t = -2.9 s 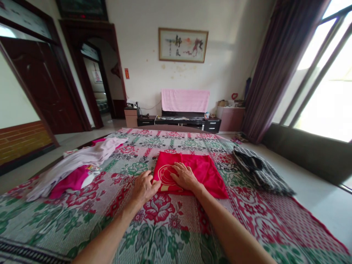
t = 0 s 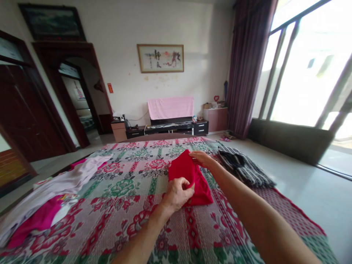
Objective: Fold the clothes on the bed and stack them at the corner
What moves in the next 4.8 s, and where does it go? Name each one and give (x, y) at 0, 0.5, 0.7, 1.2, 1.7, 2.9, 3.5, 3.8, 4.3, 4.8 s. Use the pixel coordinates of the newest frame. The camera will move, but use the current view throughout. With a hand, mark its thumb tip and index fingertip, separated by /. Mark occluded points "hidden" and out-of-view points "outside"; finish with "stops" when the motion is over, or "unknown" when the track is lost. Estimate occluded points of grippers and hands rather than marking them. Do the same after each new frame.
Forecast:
red shirt with gold print: (188, 176) (189, 176) (190, 177) (189, 179) (187, 180) (156, 188) (157, 188) (157, 187) (156, 186) (156, 195)
left hand: (192, 189)/(191, 189) (200, 191)/(200, 190) (203, 196)/(203, 191) (193, 202)/(195, 199) (183, 196)/(184, 198) (127, 203)/(137, 201) (122, 213)/(137, 204) (128, 211)/(137, 206) (128, 197)/(133, 192) (130, 189)/(133, 184)
right hand: (188, 155)/(189, 156) (193, 162)/(191, 158) (197, 165)/(195, 160) (196, 162)/(197, 159) (197, 164)/(195, 159) (183, 185)/(177, 186) (192, 185)/(180, 183) (191, 184)/(180, 183) (185, 179)/(180, 178) (174, 170)/(177, 176)

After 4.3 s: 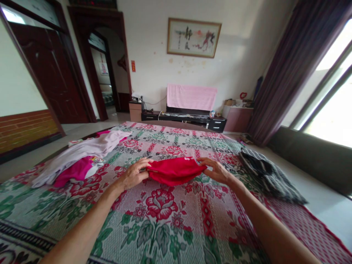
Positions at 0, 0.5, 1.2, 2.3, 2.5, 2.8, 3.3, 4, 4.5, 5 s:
red shirt with gold print: (175, 170) (174, 178) (174, 172) (172, 171) (173, 171) (172, 171) (171, 171) stops
left hand: (149, 174)/(153, 170) (151, 167)/(152, 163) (151, 162)/(150, 154) (148, 159)/(149, 162) (146, 159)/(147, 161) (145, 159)/(146, 156) (155, 164)/(154, 159) stops
right hand: (204, 171)/(200, 169) (196, 160)/(196, 166) (194, 162)/(193, 157) (191, 159)/(189, 159) (190, 156)/(188, 156) (190, 157)/(189, 154) (187, 161)/(182, 160) (174, 169)/(169, 170) (172, 168)/(172, 171) unknown

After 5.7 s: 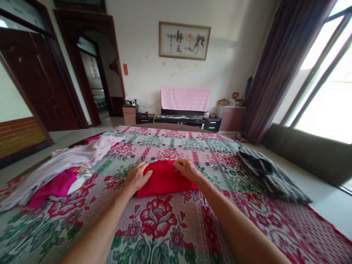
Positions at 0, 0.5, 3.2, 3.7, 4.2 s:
red shirt with gold print: (166, 178) (166, 178) (176, 178) stops
left hand: (150, 170)/(149, 164) (150, 170)/(149, 164) (149, 172)/(150, 161) (151, 180)/(152, 165) (152, 169)/(149, 162)
right hand: (174, 165)/(177, 170) (173, 165)/(178, 174) (201, 167)/(197, 165) (198, 165)/(194, 165) (198, 166)/(196, 167)

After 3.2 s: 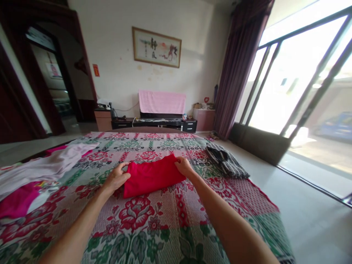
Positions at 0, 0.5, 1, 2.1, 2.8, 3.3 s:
left hand: (128, 174)/(128, 164) (129, 181)/(130, 167) (130, 171)/(127, 166) (138, 182)/(124, 194) (142, 186)/(133, 193) (145, 188)/(136, 194)
right hand: (176, 163)/(173, 162) (174, 162)/(171, 162) (174, 163)/(172, 164) (170, 153)/(169, 149) (171, 157)/(171, 160) unknown

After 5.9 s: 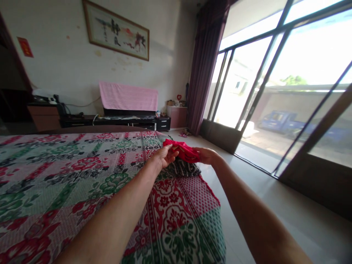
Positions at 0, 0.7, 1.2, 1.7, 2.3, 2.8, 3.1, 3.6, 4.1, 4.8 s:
red shirt with gold print: (183, 151) (183, 153) (174, 154) hidden hidden hidden hidden hidden hidden hidden
left hand: (173, 143)/(175, 145) (176, 156)/(178, 159) (178, 171)/(175, 177) (136, 184)/(135, 189) (10, 214)/(20, 207) (1, 218)/(13, 212) (1, 219)/(12, 212) outside unknown
right hand: (190, 148)/(188, 150) (192, 156)/(193, 153) (190, 155)/(188, 151) (174, 164)/(175, 161) (81, 193)/(81, 197) (64, 194)/(60, 199) (63, 194)/(62, 198) (62, 194)/(64, 196) (64, 194)/(64, 196) (61, 194)/(61, 198)

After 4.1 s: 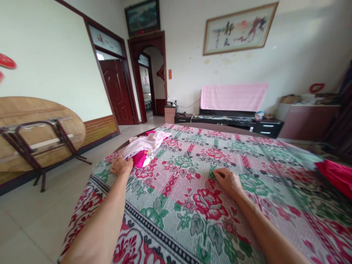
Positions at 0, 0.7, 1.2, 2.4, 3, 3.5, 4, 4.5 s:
pale pink garment: (144, 144) (156, 144) (172, 156) (192, 161) (194, 162) (196, 161) (202, 161) (200, 159)
left hand: (130, 157)/(122, 157) (165, 156)/(168, 154) (192, 170)/(193, 170) (164, 161)/(167, 159) (166, 162)/(167, 162) (166, 163)/(169, 163) (166, 163)/(168, 162) (196, 169)/(199, 163)
right hand: (215, 172)/(212, 173) (216, 172)/(212, 174) (216, 171)/(213, 173) (244, 164)/(239, 163) (207, 174)/(204, 167) (221, 159)/(221, 166) (262, 158)/(261, 153) (255, 179)/(248, 172)

